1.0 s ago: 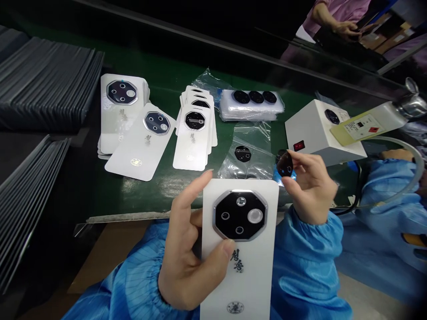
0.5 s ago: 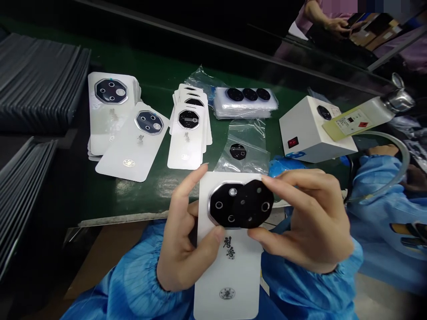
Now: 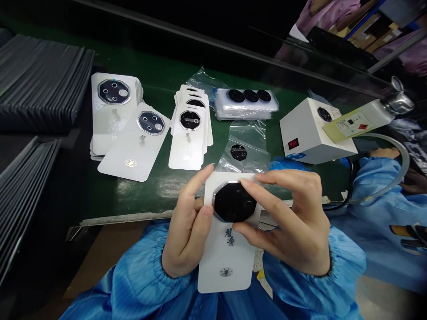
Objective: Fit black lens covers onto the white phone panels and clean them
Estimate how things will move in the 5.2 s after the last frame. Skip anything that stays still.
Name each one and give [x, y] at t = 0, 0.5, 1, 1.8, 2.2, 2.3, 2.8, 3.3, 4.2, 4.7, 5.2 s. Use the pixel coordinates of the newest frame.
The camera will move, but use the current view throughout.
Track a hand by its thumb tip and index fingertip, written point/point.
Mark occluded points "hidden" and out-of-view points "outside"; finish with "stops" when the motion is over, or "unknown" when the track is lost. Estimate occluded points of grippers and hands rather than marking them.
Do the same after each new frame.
white phone back panel: [229, 234] [227, 234] [226, 236] [227, 240] [228, 239] [228, 239] [226, 245] [223, 256] [230, 248] stops
black octagonal lens cover: [235, 203] [235, 204] [235, 205] [234, 212] [234, 214] [234, 215] [229, 222] [228, 229] [239, 213] stops
left hand: [207, 207]/[208, 167] [212, 207]/[212, 168] [214, 211]/[214, 170] [213, 218]/[217, 178] [217, 218]/[224, 179] [216, 219]/[223, 180] [210, 212]/[214, 189] [211, 215]/[211, 200] [223, 231]/[220, 170] [221, 225]/[217, 168] [216, 216]/[216, 170]
right hand: [234, 216]/[246, 185] [235, 218]/[243, 186] [236, 220]/[243, 188] [237, 229]/[242, 194] [237, 235]/[241, 198] [235, 237]/[239, 199] [237, 242]/[236, 210] [236, 247]/[235, 212] [241, 237]/[248, 196] stops

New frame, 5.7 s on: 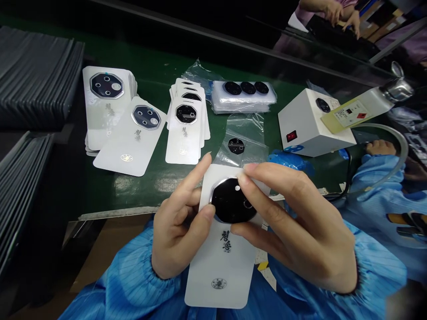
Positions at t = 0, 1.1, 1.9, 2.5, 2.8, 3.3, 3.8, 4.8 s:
white phone back panel: [225, 236] [232, 232] [231, 231] [232, 231] [231, 232] [230, 229] [232, 222] [230, 222]
black octagonal lens cover: [234, 201] [240, 195] [238, 194] [239, 195] [239, 195] [237, 194] [244, 196] [238, 190]
left hand: [211, 206]/[206, 158] [224, 209]/[207, 152] [225, 207]/[207, 151] [225, 207]/[207, 152] [224, 206]/[206, 152] [223, 204]/[203, 151] [228, 205]/[223, 158] [225, 195]/[208, 152]
right hand: [237, 228]/[239, 186] [242, 220]/[243, 181] [242, 221]/[240, 182] [240, 221]/[243, 179] [239, 222]/[242, 179] [238, 220]/[240, 179] [254, 178]/[259, 189] [248, 190]/[240, 187]

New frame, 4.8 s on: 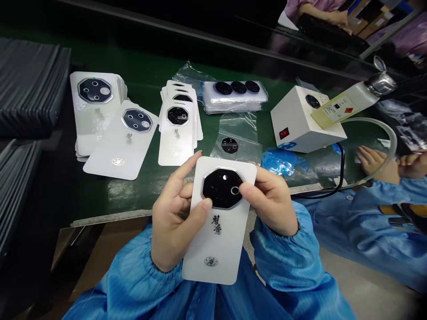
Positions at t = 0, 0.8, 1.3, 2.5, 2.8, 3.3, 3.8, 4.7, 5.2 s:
white phone back panel: [218, 220] [224, 223] [223, 223] [192, 217] [183, 185] [179, 136] stops
black octagonal lens cover: [222, 188] [226, 189] [226, 189] [188, 182] [176, 155] [185, 113] [185, 118] stops
white phone back panel: [123, 140] [123, 140] [123, 140] [123, 140] [123, 140] [105, 144] [245, 229] [262, 214] [302, 186]
blue protective film: [137, 120] [137, 120] [137, 120] [137, 120] [137, 120] [126, 113] [241, 174] [253, 177] [277, 186]
left hand: [213, 194]/[196, 152] [219, 207]/[215, 226] [216, 207]/[216, 226] [172, 173]/[182, 194] [142, 154]/[150, 160] [88, 147]/[83, 132] [223, 196]/[212, 173] [229, 191]/[224, 175] unknown
right hand: [236, 188]/[229, 186] [229, 209]/[230, 212] [227, 207]/[235, 216] [193, 186]/[193, 196] [176, 148]/[183, 162] [195, 116]/[196, 114] [235, 154]/[241, 143] [245, 188]/[239, 173] [252, 171]/[255, 172]

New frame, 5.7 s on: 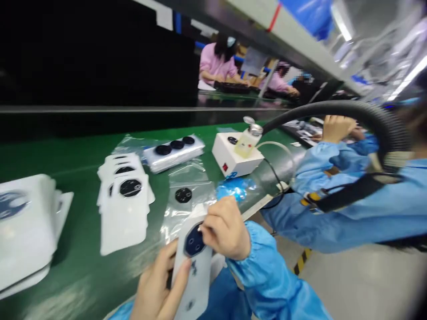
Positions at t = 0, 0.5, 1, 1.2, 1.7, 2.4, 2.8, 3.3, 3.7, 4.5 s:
white phone back panel: [193, 271] [181, 278] [182, 279] [180, 279] [179, 277] [191, 285] [194, 283] [190, 270] [193, 258] [189, 258]
blue protective film: [196, 239] [191, 240] [191, 241] [191, 241] [206, 268] [229, 194] [227, 192] [226, 192] hidden hidden
left hand: [185, 265]/[184, 244] [187, 256]/[187, 242] [186, 256]/[185, 241] [185, 253]/[184, 238] [183, 247]/[180, 231] [192, 253]/[182, 235] [191, 253]/[180, 235] [182, 252]/[177, 233] [186, 258]/[182, 236] [182, 258]/[178, 237]
right hand: [202, 226]/[201, 227] [201, 229]/[199, 232] [200, 234]/[200, 236] [202, 237]/[203, 240] [225, 265]/[226, 260] [232, 186]/[231, 186] [232, 186]/[233, 184] [232, 192]/[229, 195] [208, 227]/[214, 229] [210, 230]/[214, 231]

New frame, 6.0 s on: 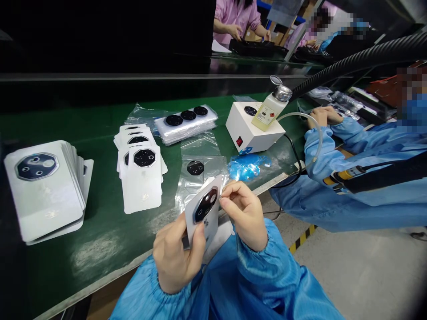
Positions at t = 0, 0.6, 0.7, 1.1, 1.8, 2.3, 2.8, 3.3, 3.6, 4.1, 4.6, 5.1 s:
white phone back panel: [204, 221] [203, 221] [203, 221] [205, 222] [207, 228] [208, 230] [213, 238] [265, 244] [306, 234] [295, 243] [282, 253] [214, 270]
left hand: [198, 223]/[193, 219] [198, 224]/[191, 217] [198, 224]/[192, 219] [201, 225]/[196, 219] [200, 225]/[197, 210] [198, 223]/[193, 204] [201, 220]/[195, 203] [270, 216]/[263, 204] [316, 208]/[312, 205] unknown
right hand: [221, 198]/[222, 198] [220, 204]/[219, 199] [219, 204]/[220, 200] [218, 198]/[221, 200] [219, 200]/[227, 197] [227, 194]/[231, 192] [231, 189]/[232, 196] [248, 180]/[245, 179] [240, 185]/[240, 180] [244, 180]/[243, 174] [255, 183]/[255, 175] [247, 217]/[242, 216]

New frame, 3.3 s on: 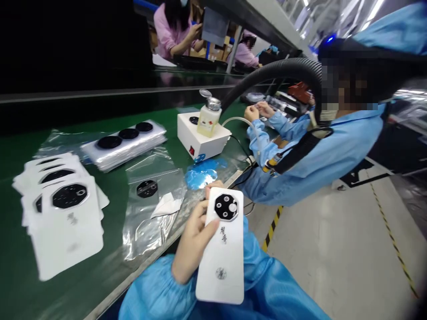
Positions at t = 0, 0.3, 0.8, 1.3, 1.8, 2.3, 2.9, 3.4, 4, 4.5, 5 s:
white phone back panel: [222, 244] [261, 220] [253, 231] [241, 246] [157, 302] [145, 299] [146, 298] [149, 298] [154, 303] [153, 306] [153, 307]
left hand: [222, 216]/[218, 206] [263, 195]/[262, 192] unknown
right hand: [203, 186]/[203, 186] [202, 192]/[201, 187] [204, 187]/[202, 181] [212, 187]/[212, 180] [194, 227]/[185, 229] [172, 274]/[167, 248] [167, 280]/[163, 242] [172, 251]/[160, 228] [173, 239]/[173, 241] [172, 238]/[176, 244] [176, 233]/[177, 242]

